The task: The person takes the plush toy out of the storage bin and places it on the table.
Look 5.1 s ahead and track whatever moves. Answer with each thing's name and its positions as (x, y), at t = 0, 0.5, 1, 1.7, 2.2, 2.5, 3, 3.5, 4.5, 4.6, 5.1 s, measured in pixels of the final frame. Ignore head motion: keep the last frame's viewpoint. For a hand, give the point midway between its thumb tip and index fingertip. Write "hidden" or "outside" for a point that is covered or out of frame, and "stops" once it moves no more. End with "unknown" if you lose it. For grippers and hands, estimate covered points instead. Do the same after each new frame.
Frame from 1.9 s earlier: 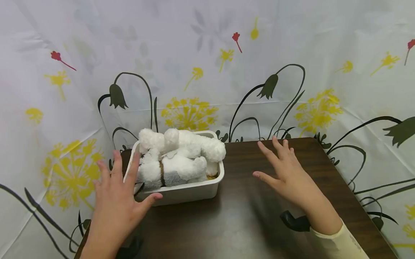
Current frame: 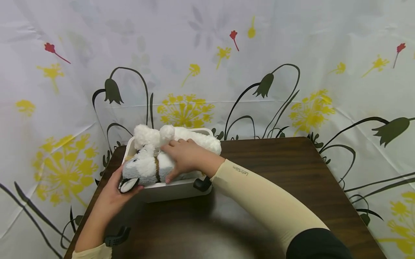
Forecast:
grey and white plush husky: (159, 168) (157, 160) (191, 132) (293, 116) (308, 123) (318, 130) (317, 135) (309, 135) (304, 137) stops
right hand: (155, 164) (160, 158) (189, 132) (285, 119) (302, 127) (312, 130) (308, 135) (301, 134) (311, 130) (316, 130) (288, 109)

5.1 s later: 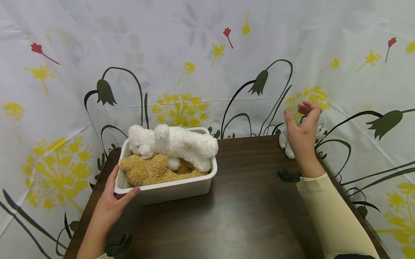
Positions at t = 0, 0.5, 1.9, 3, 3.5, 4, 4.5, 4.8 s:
white teddy bear: (173, 143) (173, 143) (168, 143) (168, 132) (230, 96) (272, 115) (312, 134) (324, 147)
right hand: (285, 106) (215, 117) (165, 137) (169, 126) (218, 108) unknown

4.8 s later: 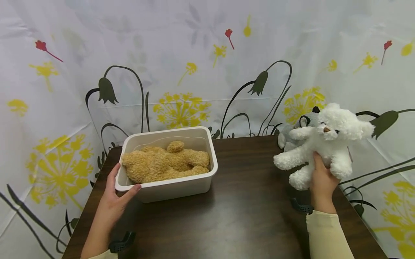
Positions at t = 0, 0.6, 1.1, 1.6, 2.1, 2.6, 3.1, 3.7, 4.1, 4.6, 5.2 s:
white teddy bear: (323, 145) (332, 159) (333, 162) (330, 163) stops
tan teddy bear: (162, 165) (162, 165) (162, 165) (162, 165) (162, 165) (162, 165) (162, 165) (162, 165) (159, 165) (159, 165) (158, 156)
right hand: (314, 151) (324, 163) (329, 168) (327, 169) (348, 165) (292, 140) (213, 117) (151, 142) (154, 167) (159, 181) (158, 160)

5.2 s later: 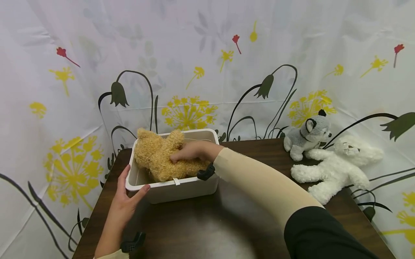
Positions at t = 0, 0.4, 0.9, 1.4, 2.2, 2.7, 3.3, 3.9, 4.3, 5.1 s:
tan teddy bear: (168, 156) (175, 140) (184, 134) (225, 114) (267, 120) (267, 139) (275, 135) (268, 135) (264, 134) (270, 131)
right hand: (167, 160) (178, 146) (188, 128) (208, 126) (247, 126) (259, 129) (269, 129) (257, 132) (254, 132) (260, 128)

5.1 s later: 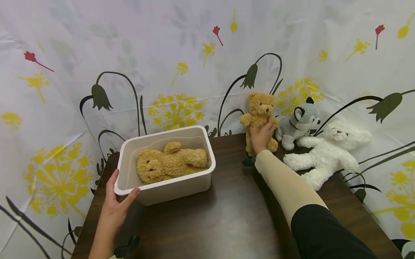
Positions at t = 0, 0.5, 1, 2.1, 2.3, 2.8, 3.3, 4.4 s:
tan teddy bear: (170, 163) (170, 163) (170, 163) (170, 163) (170, 163) (171, 172) (174, 175) (167, 102)
white plastic storage bin: (167, 167) (167, 167) (167, 167) (180, 172) (182, 172) (182, 173) (182, 172) (175, 172)
left hand: (121, 177) (120, 177) (120, 179) (136, 183) (138, 184) (139, 185) (140, 185) (129, 186)
right hand: (250, 121) (250, 115) (210, 93) (159, 151) (163, 155) (170, 165) (178, 171) (181, 106)

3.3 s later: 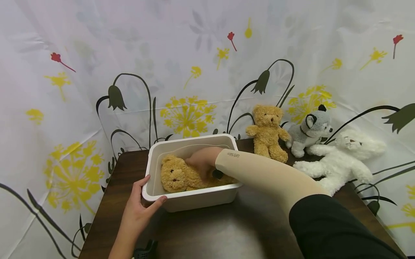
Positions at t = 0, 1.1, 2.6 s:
tan teddy bear: (191, 176) (195, 106) (223, 134)
white plastic storage bin: (192, 174) (185, 174) (151, 174)
left hand: (151, 184) (140, 185) (102, 189)
right hand: (187, 172) (194, 109) (218, 131)

